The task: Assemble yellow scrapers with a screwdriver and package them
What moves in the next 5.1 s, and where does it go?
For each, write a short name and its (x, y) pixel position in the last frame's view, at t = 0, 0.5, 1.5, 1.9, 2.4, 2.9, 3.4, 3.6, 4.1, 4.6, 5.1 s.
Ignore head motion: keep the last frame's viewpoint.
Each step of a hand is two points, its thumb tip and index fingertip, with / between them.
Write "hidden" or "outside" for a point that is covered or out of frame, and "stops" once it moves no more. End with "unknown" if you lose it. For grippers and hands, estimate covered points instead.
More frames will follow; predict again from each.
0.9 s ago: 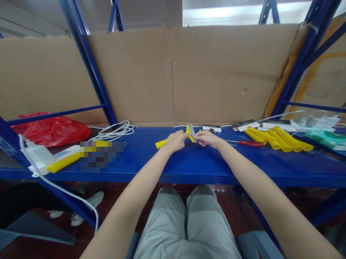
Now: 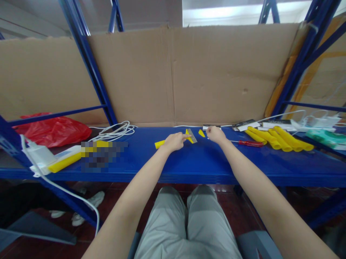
metal scraper blade: (192, 135) (192, 141) (189, 141) (191, 142) (192, 142) (192, 142) (192, 143) (193, 143) hidden hidden hidden
yellow plastic clamp plate: (202, 133) (202, 133) (197, 137) (197, 136) (202, 129) (201, 129) (200, 129) (198, 133) (193, 139) (191, 141) (191, 142)
left hand: (185, 139)/(190, 135) (185, 143)/(192, 141) (182, 142)/(188, 140) (184, 143)/(190, 143) (184, 144)/(190, 142) (184, 144)/(190, 143) (185, 144)/(191, 141) (185, 144)/(191, 139) (185, 146)/(189, 138) stops
right hand: (208, 132)/(206, 133) (209, 132)/(208, 132) (201, 139)/(198, 138) (204, 136)/(201, 136) (201, 128)/(202, 129) (200, 129)/(200, 127) (201, 128)/(201, 128) (198, 132)/(198, 129) (193, 139)/(191, 133) stops

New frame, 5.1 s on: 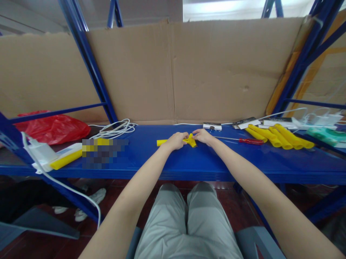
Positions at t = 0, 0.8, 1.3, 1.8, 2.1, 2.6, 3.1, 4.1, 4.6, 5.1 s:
left hand: (185, 143)/(189, 138) (185, 142)/(189, 140) (187, 137)/(193, 137) (191, 139)/(199, 136) (190, 141)/(199, 137) (189, 140)/(196, 136) stops
right hand: (191, 138)/(190, 133) (195, 134)/(193, 133) (195, 132)/(194, 132) (196, 132)/(197, 131) (194, 133)/(196, 132) (221, 132)/(217, 129) (223, 134)/(220, 131) (221, 134)/(218, 131) (216, 133)/(210, 131) (213, 134)/(210, 135)

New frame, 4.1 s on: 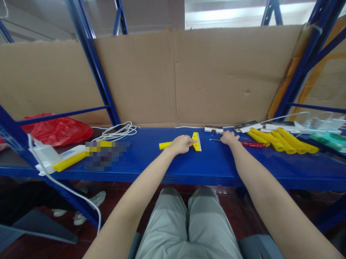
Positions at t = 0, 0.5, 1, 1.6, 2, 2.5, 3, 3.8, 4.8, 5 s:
left hand: (191, 144)/(196, 141) (191, 144)/(196, 141) (191, 145)/(197, 142) (192, 145)/(197, 142) (193, 146)/(199, 144) (193, 146)/(200, 144) (194, 147)/(200, 145) (193, 145)/(200, 144) (190, 143)/(196, 136) (190, 141)/(194, 134)
right hand: (222, 137)/(220, 134) (217, 136)/(211, 134) (214, 137)/(212, 138) (202, 135)/(203, 136) (197, 136)/(199, 138) (198, 137)/(199, 139) (198, 138)/(199, 140) (199, 135)/(198, 130) (195, 139)/(197, 137) (194, 137)/(196, 136)

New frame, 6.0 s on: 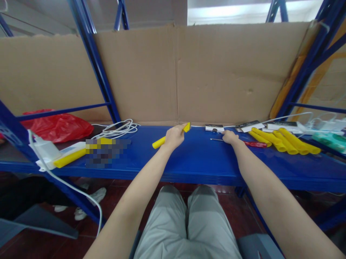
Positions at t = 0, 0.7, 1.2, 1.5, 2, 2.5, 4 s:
yellow scraper handle: (172, 137) (166, 127) (178, 147) stops
left hand: (182, 131)/(187, 124) (170, 114)/(169, 119) (188, 137)/(189, 135) (191, 139)/(192, 138) stops
right hand: (223, 137)/(219, 135) (224, 136)/(222, 135) (207, 131)/(204, 131) (194, 135)/(195, 135) (193, 137)/(195, 137) stops

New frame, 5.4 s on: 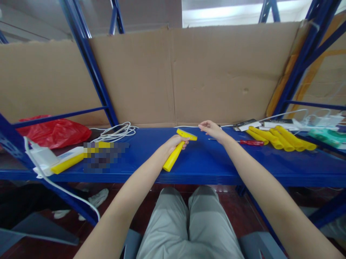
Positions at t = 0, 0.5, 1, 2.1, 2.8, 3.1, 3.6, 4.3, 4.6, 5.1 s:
red-handled screwdriver: (241, 142) (241, 142) (233, 137) (218, 136) (211, 139) stops
left hand: (188, 141)/(188, 139) (186, 139)/(186, 138) (183, 139)/(183, 138) (183, 140)/(184, 139) (178, 141)/(178, 142) stops
right hand: (198, 126)/(200, 126) (235, 128)/(237, 131) (229, 138)/(234, 138) (218, 137)/(219, 136) (212, 140)/(212, 138) (213, 141)/(214, 140) (212, 140)/(214, 139) (211, 141)/(214, 141) stops

